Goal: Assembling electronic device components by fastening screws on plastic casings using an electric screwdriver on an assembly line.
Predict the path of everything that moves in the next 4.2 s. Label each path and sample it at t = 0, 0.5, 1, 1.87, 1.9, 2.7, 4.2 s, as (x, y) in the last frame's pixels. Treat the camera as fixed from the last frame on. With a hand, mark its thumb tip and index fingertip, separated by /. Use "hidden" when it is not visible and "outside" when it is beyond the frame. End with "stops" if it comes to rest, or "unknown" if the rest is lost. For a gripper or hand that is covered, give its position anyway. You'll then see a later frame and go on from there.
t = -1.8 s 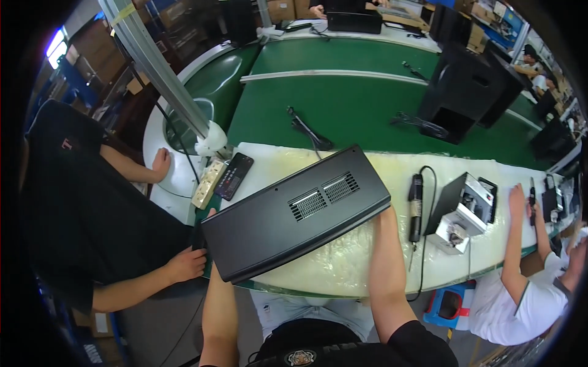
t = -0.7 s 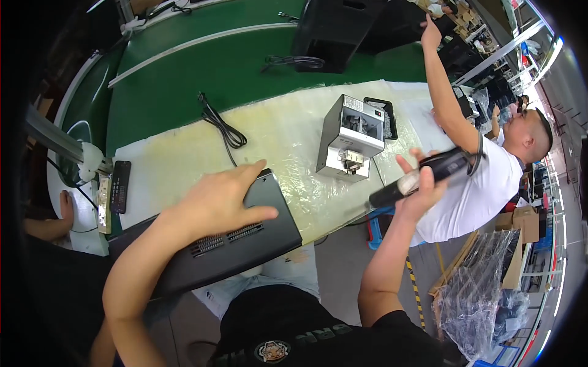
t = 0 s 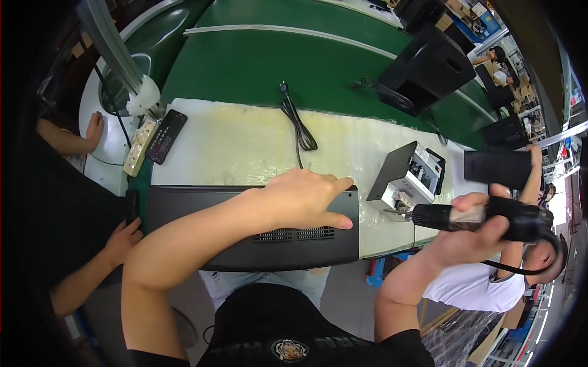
black plastic speaker casing: (253, 231) (257, 233) (257, 236) (271, 226) (270, 226) (281, 237) (288, 228)
black corded electric screwdriver: (480, 218) (476, 199) (455, 188) (463, 218) (463, 217) (436, 221) (513, 243)
left hand: (349, 225)/(344, 186) (350, 225)/(345, 187) (349, 225)/(345, 189) (343, 222)/(344, 182) (341, 222)/(343, 181) (287, 228)/(270, 192) (197, 187)/(202, 174)
right hand: (506, 217)/(508, 187) (528, 210)/(539, 157) (488, 240)/(513, 154) (472, 212)/(488, 213) (470, 210)/(485, 211) (529, 283)/(526, 141) (536, 251)/(538, 207)

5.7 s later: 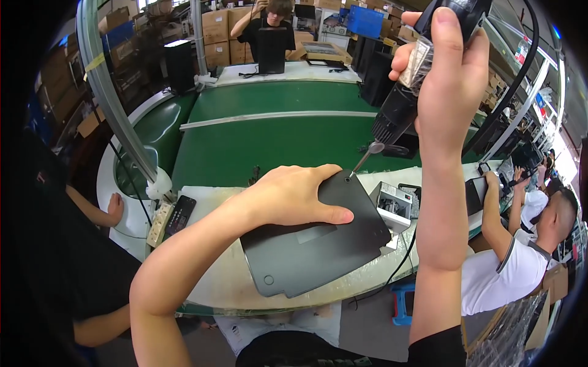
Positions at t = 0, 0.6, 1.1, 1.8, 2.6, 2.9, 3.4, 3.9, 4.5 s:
black plastic speaker casing: (314, 237) (320, 237) (319, 231) (284, 230) (280, 241) (283, 243) (283, 249) (278, 245) (274, 241)
black corded electric screwdriver: (423, 66) (402, 70) (494, 180) (431, 211) (329, 165) (286, 149) (275, 146) (305, 137) (423, 217)
left hand: (351, 219)/(332, 174) (353, 222)/(333, 176) (242, 168)/(271, 178) (250, 191)/(250, 194) (271, 235)/(253, 219) (273, 238)/(255, 220) (275, 240)/(254, 225) (259, 236)/(251, 216) (210, 256)/(208, 240)
right hand: (451, 10)/(443, 12) (418, 27)/(406, 29) (515, 163)/(513, 151) (421, 214)/(442, 205) (341, 156)/(367, 123) (282, 141)/(314, 106) (258, 148)/(295, 113) (284, 152)/(332, 117) (422, 212)/(447, 205)

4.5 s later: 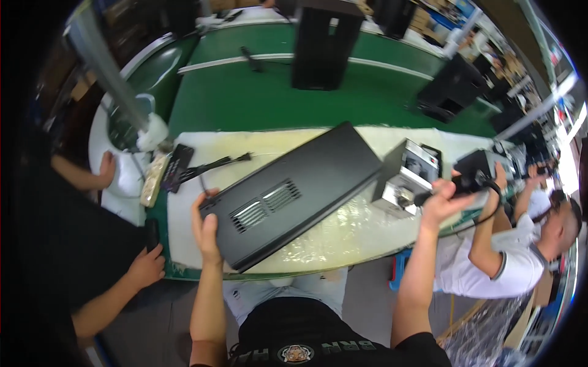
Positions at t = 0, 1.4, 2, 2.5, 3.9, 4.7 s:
black plastic speaker casing: (289, 197) (292, 219) (306, 184) (296, 205) (298, 212) (304, 191)
black corded electric screwdriver: (452, 187) (178, 148) (177, 106) (470, 208) (248, 181) (167, 153)
left hand: (210, 215)/(208, 194) (235, 220)/(230, 203) (223, 212)/(222, 196) (135, 212)/(141, 184) (230, 217)/(231, 200) (227, 224)/(227, 209)
right hand: (452, 182)/(476, 180) (152, 173)/(202, 70) (164, 155)/(215, 57) (496, 196)/(503, 183) (249, 224)/(287, 75) (147, 198)/(168, 125)

